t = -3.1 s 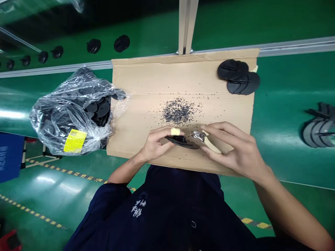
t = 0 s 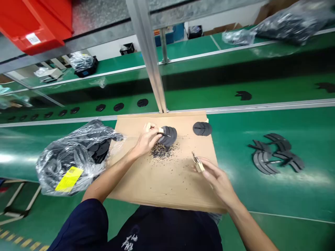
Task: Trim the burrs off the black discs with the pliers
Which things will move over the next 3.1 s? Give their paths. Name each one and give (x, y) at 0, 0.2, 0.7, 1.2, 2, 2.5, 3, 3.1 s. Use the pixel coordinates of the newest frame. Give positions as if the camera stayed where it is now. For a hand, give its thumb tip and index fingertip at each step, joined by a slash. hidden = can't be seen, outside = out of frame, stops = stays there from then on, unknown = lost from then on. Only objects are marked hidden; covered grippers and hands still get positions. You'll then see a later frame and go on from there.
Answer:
pliers with cream handles: (199, 164) (176, 159) (173, 166) (174, 169) (173, 174) (180, 170) (171, 169) (171, 169)
black ribbed disc: (166, 136) (164, 153) (165, 157) (155, 159) (156, 157) (150, 153) (154, 152) (154, 153)
left hand: (161, 133)/(162, 132) (158, 155)/(161, 153) (160, 158)/(162, 155) (156, 159)/(155, 156) (153, 161)/(153, 155) (146, 150)/(146, 150) (148, 153)/(147, 152) (149, 153)/(147, 152)
right hand: (200, 169)/(192, 157) (176, 164)/(169, 155) (168, 172)/(164, 161) (168, 176)/(165, 157) (168, 180)/(164, 164) (167, 174)/(164, 159) stops

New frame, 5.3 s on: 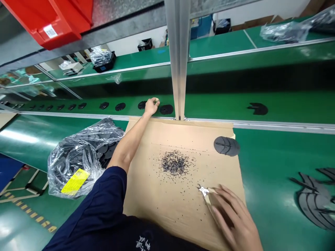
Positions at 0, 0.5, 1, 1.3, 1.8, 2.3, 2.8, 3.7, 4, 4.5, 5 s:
pliers with cream handles: (208, 196) (205, 204) stops
black ribbed disc: (142, 105) (142, 105) (141, 108) (131, 109) stops
black ribbed disc: (166, 109) (165, 108) (156, 110) stops
black curved ribbed disc piece: (258, 109) (258, 109) (258, 109) (251, 110) (244, 135) (236, 167) (197, 165) (184, 172) (185, 174) (184, 174) (181, 178)
small black disc: hidden hidden hidden hidden hidden (114, 145) (134, 141) (176, 166) (176, 169) (177, 171) hidden
left hand: (160, 103)/(161, 102) (159, 106)/(161, 104) (141, 108)/(144, 107) (143, 135)/(146, 134) (110, 171)/(112, 173) (107, 147)/(111, 141) (133, 140)/(135, 132) (178, 164)/(172, 163) (179, 167)/(177, 162) (180, 170)/(179, 164) (181, 184)/(185, 168)

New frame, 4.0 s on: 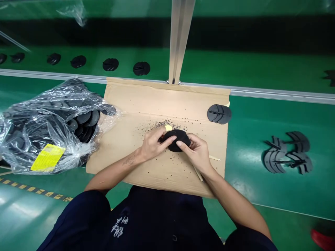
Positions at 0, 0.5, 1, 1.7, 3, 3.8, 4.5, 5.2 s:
pliers with cream handles: (200, 171) (200, 171) (200, 171) (200, 171) (192, 163) (193, 156) (177, 155) (191, 160)
black curved ribbed disc piece: (179, 142) (178, 142) (174, 145) (173, 150) (165, 158) (163, 158) (168, 151) (168, 158)
left hand: (176, 136)/(173, 131) (177, 139)/(175, 133) (178, 152)/(183, 136) (180, 153)/(181, 146) (172, 163)/(175, 153) (173, 163)/(176, 153) (174, 150)/(173, 148) (170, 161)/(176, 152)
right hand: (176, 141)/(180, 142) (177, 141)/(184, 147) (177, 148)/(175, 146) (176, 152)/(176, 151) (187, 170)/(185, 152) (188, 158)/(190, 146) (177, 154)/(170, 146) (188, 166)/(187, 147)

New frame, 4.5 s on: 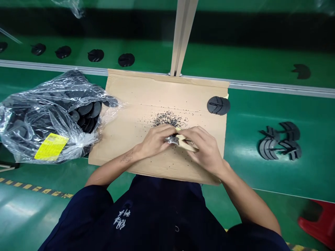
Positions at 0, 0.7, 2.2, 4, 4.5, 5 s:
pliers with cream handles: (182, 142) (195, 146) (194, 149) (212, 146) stops
black curved ribbed disc piece: (172, 139) (174, 143) (176, 150) (146, 58) stops
black curved ribbed disc piece: (302, 71) (302, 71) (302, 71) (302, 71) (272, 100) (250, 120)
left hand: (178, 138)/(176, 137) (175, 147)/(182, 137) (172, 145)/(184, 140) (145, 89)/(144, 90) (92, 119)/(92, 125) (91, 102)/(94, 104)
right hand: (181, 141)/(175, 133) (192, 151)/(191, 134) (191, 155)/(189, 136) (291, 83)/(282, 82) unknown

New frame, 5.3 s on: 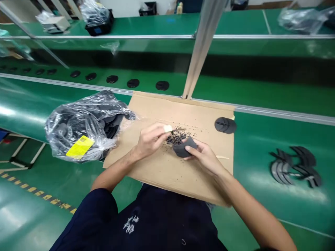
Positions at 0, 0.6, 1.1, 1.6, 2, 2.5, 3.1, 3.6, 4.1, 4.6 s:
pliers with cream handles: (221, 158) (221, 158) (221, 158) (221, 158) (221, 158) (221, 158) (221, 158) (216, 164) (203, 166) (202, 159)
black curved ribbed disc piece: (185, 148) (185, 156) (185, 156) (189, 154) (191, 161) (193, 167) (186, 159) (181, 156) (182, 161) (180, 154)
small black disc: (172, 132) (184, 148) (185, 148) hidden hidden hidden hidden hidden hidden hidden
left hand: (169, 134)/(174, 130) (181, 153)/(190, 149) (182, 154)/(192, 148) (192, 157)/(193, 143) (193, 163)/(196, 151) (195, 168)/(196, 158) (189, 160)/(193, 153) (187, 161)/(190, 153) (187, 167)/(192, 157) (189, 158)/(187, 150)
right hand: (183, 145)/(180, 140) (188, 155)/(187, 157) (188, 152)/(185, 153) (189, 153)/(191, 153) (192, 159)/(194, 158) (190, 161)/(194, 164) (191, 170)/(192, 156) (213, 166)/(209, 151) (200, 172)/(197, 159) (198, 164)/(193, 156)

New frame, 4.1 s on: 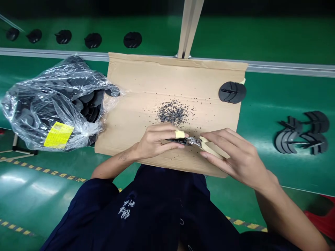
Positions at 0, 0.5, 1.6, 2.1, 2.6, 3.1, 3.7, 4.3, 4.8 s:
pliers with cream handles: (204, 145) (204, 137) (200, 142) (200, 142) (204, 140) (213, 144) (215, 143) (211, 143) (204, 143)
black ribbed disc: (232, 92) (232, 92) (232, 92) (232, 92) (232, 92) (232, 92) (229, 93) (167, 124) (178, 127)
black curved ribbed disc piece: (179, 141) (176, 133) (179, 139) (180, 141) (177, 138) (167, 34) (163, 41) stops
left hand: (185, 149)/(191, 136) (187, 139)/(185, 128) (180, 140)/(187, 133) (180, 144)/(188, 134) (178, 143)/(180, 133) (174, 32)/(173, 30) (166, 105)/(168, 97) (168, 122)/(167, 118) (183, 131)/(186, 122)
right hand: (200, 153)/(197, 138) (199, 145)/(192, 135) (198, 140)/(196, 130) (198, 140)/(197, 131) (200, 143)/(196, 134) (206, 146)/(210, 133) (236, 88)/(230, 90) (211, 146)/(212, 131) (203, 147)/(202, 128)

